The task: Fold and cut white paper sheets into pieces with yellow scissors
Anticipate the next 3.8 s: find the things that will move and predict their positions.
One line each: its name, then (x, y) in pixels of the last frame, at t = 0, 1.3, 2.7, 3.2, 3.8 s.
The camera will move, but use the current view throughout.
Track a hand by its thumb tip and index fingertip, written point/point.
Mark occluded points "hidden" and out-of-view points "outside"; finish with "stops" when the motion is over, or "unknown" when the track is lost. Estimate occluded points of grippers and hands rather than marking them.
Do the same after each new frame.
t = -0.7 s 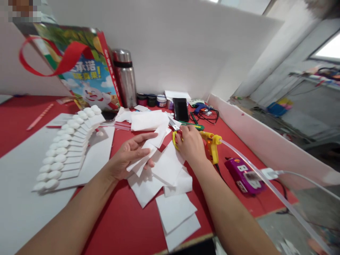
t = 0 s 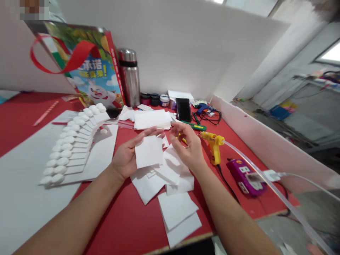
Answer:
stack of white paper sheets: (149, 152) (145, 145) (135, 138) (145, 157) (157, 156)
white paper sheet: (173, 157) (173, 157) (164, 137) (165, 173) (157, 156)
left hand: (145, 135)/(157, 127) (144, 136)/(156, 136) (128, 130)/(142, 124) (152, 144)/(168, 144) (157, 141)/(172, 144)
right hand: (171, 138)/(172, 125) (179, 131)/(175, 130) (171, 135)/(171, 134) (170, 147)/(170, 142) (165, 140)/(168, 141)

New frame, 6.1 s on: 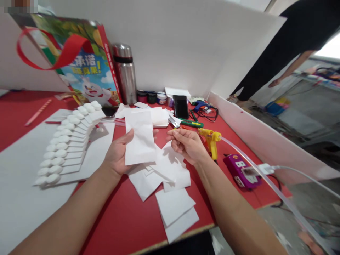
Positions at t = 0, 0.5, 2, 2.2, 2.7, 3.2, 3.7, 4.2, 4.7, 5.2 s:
stack of white paper sheets: (140, 139) (137, 136) (153, 146) (151, 144) (150, 143) (131, 130) (129, 129) (159, 156) (160, 158) (160, 160)
white paper sheet: (166, 166) (166, 166) (152, 146) (151, 144) (149, 143) hidden hidden hidden hidden hidden
white paper sheet: hidden hidden (156, 174) (156, 174) (156, 174) (156, 174) (175, 153) (159, 157) (159, 158) (159, 160)
left hand: (136, 130)/(148, 128) (132, 128)/(146, 125) (151, 136)/(164, 136) (143, 131)/(160, 132) (147, 136)/(158, 138) (124, 124)/(138, 118) (122, 123)/(136, 118) (157, 140)/(172, 145) (162, 147)/(170, 146) (162, 152)/(169, 147)
right hand: (172, 131)/(169, 134) (176, 138)/(173, 127) (170, 126)/(171, 122) (168, 130)/(175, 132) (159, 139)/(169, 145) (159, 168)/(149, 160) (182, 141)/(188, 134) (165, 140)/(170, 134) (163, 141)/(166, 135) (162, 143)/(164, 138)

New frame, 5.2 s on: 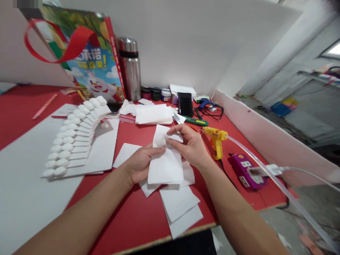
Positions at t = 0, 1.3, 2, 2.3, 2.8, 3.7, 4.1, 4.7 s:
stack of white paper sheets: (165, 157) (142, 135) (140, 133) (139, 133) (139, 133) (139, 133) (157, 149) (163, 158)
white paper sheet: (148, 189) (148, 189) (148, 189) (149, 174) (149, 179) (151, 176) (178, 172) (163, 158)
left hand: (168, 149)/(174, 144) (141, 129)/(150, 122) (138, 128)/(146, 120) (139, 128)/(147, 120) (138, 128)/(146, 120) (137, 127)/(146, 120) (159, 144)/(168, 139) (160, 133)/(178, 143)
right hand: (167, 140)/(170, 135) (161, 161)/(156, 162) (153, 166)/(154, 157) (156, 166)/(155, 160) (157, 168)/(158, 158) (162, 163)/(162, 163) (179, 146)/(182, 140) (173, 136)/(172, 132)

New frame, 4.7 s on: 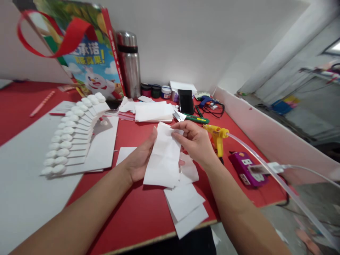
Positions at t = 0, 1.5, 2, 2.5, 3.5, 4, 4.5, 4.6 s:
stack of white paper sheets: (163, 156) (153, 143) (147, 138) (143, 133) (145, 135) (151, 140) (161, 156) (161, 157)
white paper sheet: hidden (176, 166) (176, 166) (176, 166) (183, 122) (173, 138) (160, 152) (160, 152)
left hand: (160, 130)/(178, 141) (153, 131)/(166, 132) (143, 126)/(155, 123) (138, 123)/(154, 121) (142, 124)/(155, 123) (154, 132)/(168, 133) (161, 138)/(175, 146) (160, 135)/(176, 147)
right hand: (173, 134)/(173, 129) (185, 136)/(179, 124) (190, 124)/(186, 122) (167, 167)/(168, 156) (189, 121)/(190, 132) (195, 132)/(193, 127) (175, 136)/(171, 132) (176, 136)/(172, 134)

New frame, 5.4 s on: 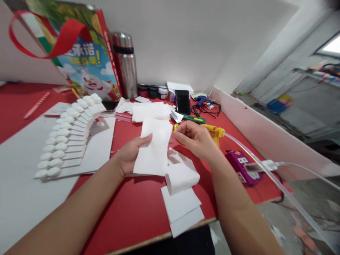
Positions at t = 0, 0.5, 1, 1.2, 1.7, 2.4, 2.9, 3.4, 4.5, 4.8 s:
stack of white paper sheets: (153, 147) (148, 141) (147, 141) (147, 140) (144, 138) (155, 160) (159, 161) (143, 138) (150, 144) (155, 153)
white paper sheet: (182, 178) (180, 177) (179, 174) (177, 164) (206, 174) (158, 162) (159, 161) (143, 138) hidden hidden
white paper sheet: (183, 160) (183, 160) (183, 160) (183, 160) (183, 160) (183, 160) (183, 160) (183, 160) (185, 123) (156, 126)
left hand: (155, 136)/(168, 139) (148, 130)/(161, 132) (147, 130)/(160, 132) (147, 130)/(159, 131) (143, 128)/(155, 127) (159, 133)/(178, 152) (168, 152)/(176, 150) (145, 131)/(153, 126) (152, 135)/(161, 134) (152, 133)/(159, 128)
right hand: (174, 133)/(177, 135) (179, 171)/(173, 165) (179, 168)/(173, 162) (175, 154)/(173, 154) (215, 143)/(205, 146) (172, 133)/(167, 130) (170, 135)/(163, 131) (171, 149)/(177, 147) (191, 124)/(187, 124) (169, 129)/(170, 131)

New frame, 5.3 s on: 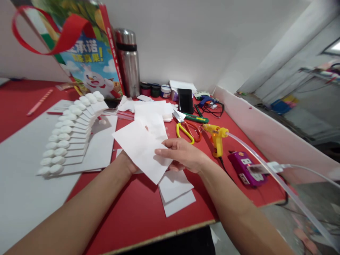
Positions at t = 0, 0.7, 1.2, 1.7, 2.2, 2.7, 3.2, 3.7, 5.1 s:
stack of white paper sheets: (155, 148) (152, 142) (141, 129) (135, 126) (151, 145) (153, 138) (150, 137) (144, 129) (151, 133)
white paper sheet: (142, 149) (153, 137) hidden hidden hidden hidden hidden hidden hidden
white paper sheet: (149, 168) (149, 168) (149, 168) (167, 148) (158, 136) (154, 137) hidden hidden hidden
white paper sheet: (176, 192) (176, 192) (176, 192) (176, 192) (176, 192) (176, 192) (174, 191) (175, 134) (151, 132)
right hand: (155, 154)/(162, 157) (163, 136)/(166, 140) (167, 136)/(170, 140) (169, 143)/(171, 145) (168, 135)/(169, 135) (160, 140)/(162, 142) (185, 196)/(175, 178) (195, 128)/(196, 128) (167, 147)/(166, 136)

